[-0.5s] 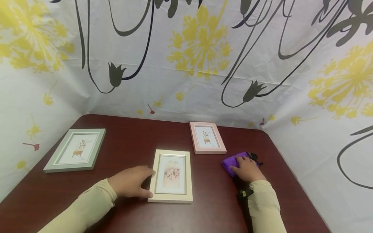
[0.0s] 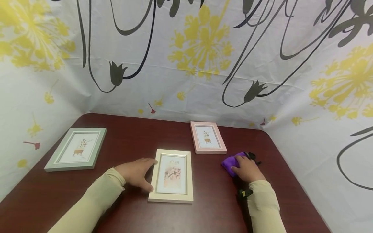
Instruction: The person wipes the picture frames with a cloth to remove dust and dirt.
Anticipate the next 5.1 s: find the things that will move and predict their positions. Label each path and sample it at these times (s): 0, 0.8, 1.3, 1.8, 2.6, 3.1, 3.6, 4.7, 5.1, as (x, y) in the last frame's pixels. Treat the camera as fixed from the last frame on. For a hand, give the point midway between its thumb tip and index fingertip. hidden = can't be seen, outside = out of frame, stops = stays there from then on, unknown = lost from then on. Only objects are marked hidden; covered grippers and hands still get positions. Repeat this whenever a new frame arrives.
cream picture frame: (172, 174) (173, 175) (177, 179) stops
purple cloth: (236, 163) (232, 163) (213, 165) (195, 173) (193, 171) (192, 172) (192, 185) (192, 185) (191, 191)
left hand: (157, 175) (160, 179) (163, 184) stops
right hand: (236, 163) (233, 161) (215, 161) (197, 175) (192, 172) (191, 176) (192, 188) (192, 188) (191, 193)

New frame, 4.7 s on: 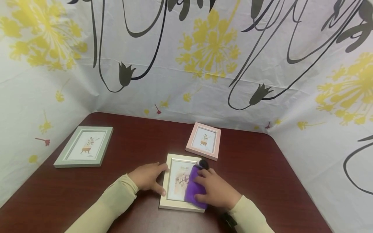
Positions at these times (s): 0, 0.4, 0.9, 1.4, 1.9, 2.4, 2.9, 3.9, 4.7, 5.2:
purple cloth: (197, 186) (197, 191) (181, 201) (183, 201) (192, 195) (182, 192) (192, 194) (191, 193) (196, 192) (202, 183)
left hand: (170, 184) (170, 184) (171, 184) (171, 184) (172, 180) (172, 176) stops
right hand: (197, 188) (197, 194) (178, 207) (181, 209) (195, 204) (179, 198) (194, 201) (190, 200) (196, 197) (202, 182)

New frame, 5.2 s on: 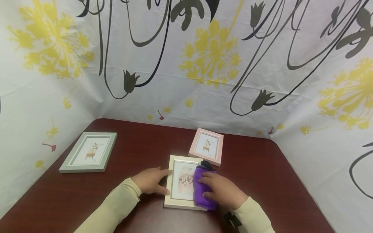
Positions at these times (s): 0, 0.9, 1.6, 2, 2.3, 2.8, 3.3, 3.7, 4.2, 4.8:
purple cloth: (205, 188) (206, 187) (200, 173) (192, 173) (183, 171) (199, 174) (183, 171) (199, 173) (184, 170) (197, 172)
right hand: (205, 187) (204, 187) (201, 172) (194, 176) (184, 173) (200, 176) (185, 172) (197, 173) (184, 170) (196, 172)

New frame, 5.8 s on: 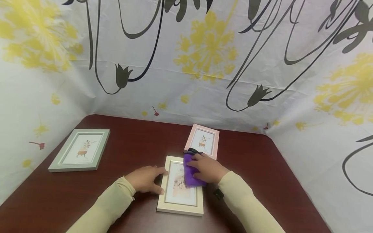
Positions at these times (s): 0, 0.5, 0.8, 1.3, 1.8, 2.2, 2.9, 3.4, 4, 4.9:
cream picture frame: (182, 184) (182, 184) (181, 183) (176, 183) (152, 164) (139, 144) (136, 141) (133, 138) stops
pink picture frame: (203, 142) (203, 142) (203, 142) (203, 142) (203, 142) (203, 142) (203, 142) (203, 142) (187, 153) (177, 178)
purple cloth: (194, 169) (201, 163) (236, 159) (242, 166) stops
left hand: (170, 184) (169, 185) (169, 184) (163, 184) (141, 163) (128, 145) unknown
right hand: (194, 170) (206, 162) (239, 156) (242, 167) stops

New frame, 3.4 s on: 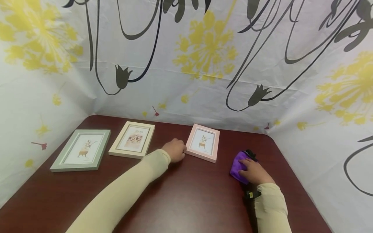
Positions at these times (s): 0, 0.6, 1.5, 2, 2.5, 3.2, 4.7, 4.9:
pink picture frame: (203, 142) (186, 153) (176, 178) (179, 175) stops
purple cloth: (242, 166) (242, 166) (240, 168) (233, 165) (199, 164) (192, 162) stops
left hand: (188, 152) (170, 173) (164, 175) (167, 172) stops
right hand: (242, 166) (242, 166) (241, 167) (234, 166) (202, 163) (192, 163) stops

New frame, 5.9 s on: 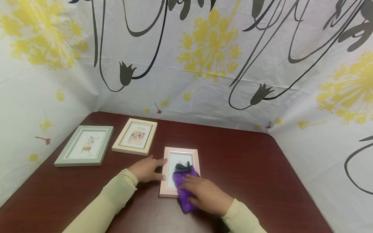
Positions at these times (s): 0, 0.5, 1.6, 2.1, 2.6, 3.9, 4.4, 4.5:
purple cloth: (186, 190) (184, 190) (190, 190) (179, 188) (184, 191) (197, 171) (195, 158) (195, 158)
right hand: (188, 193) (184, 193) (195, 191) (182, 187) (183, 194) (199, 171) (196, 161) (196, 162)

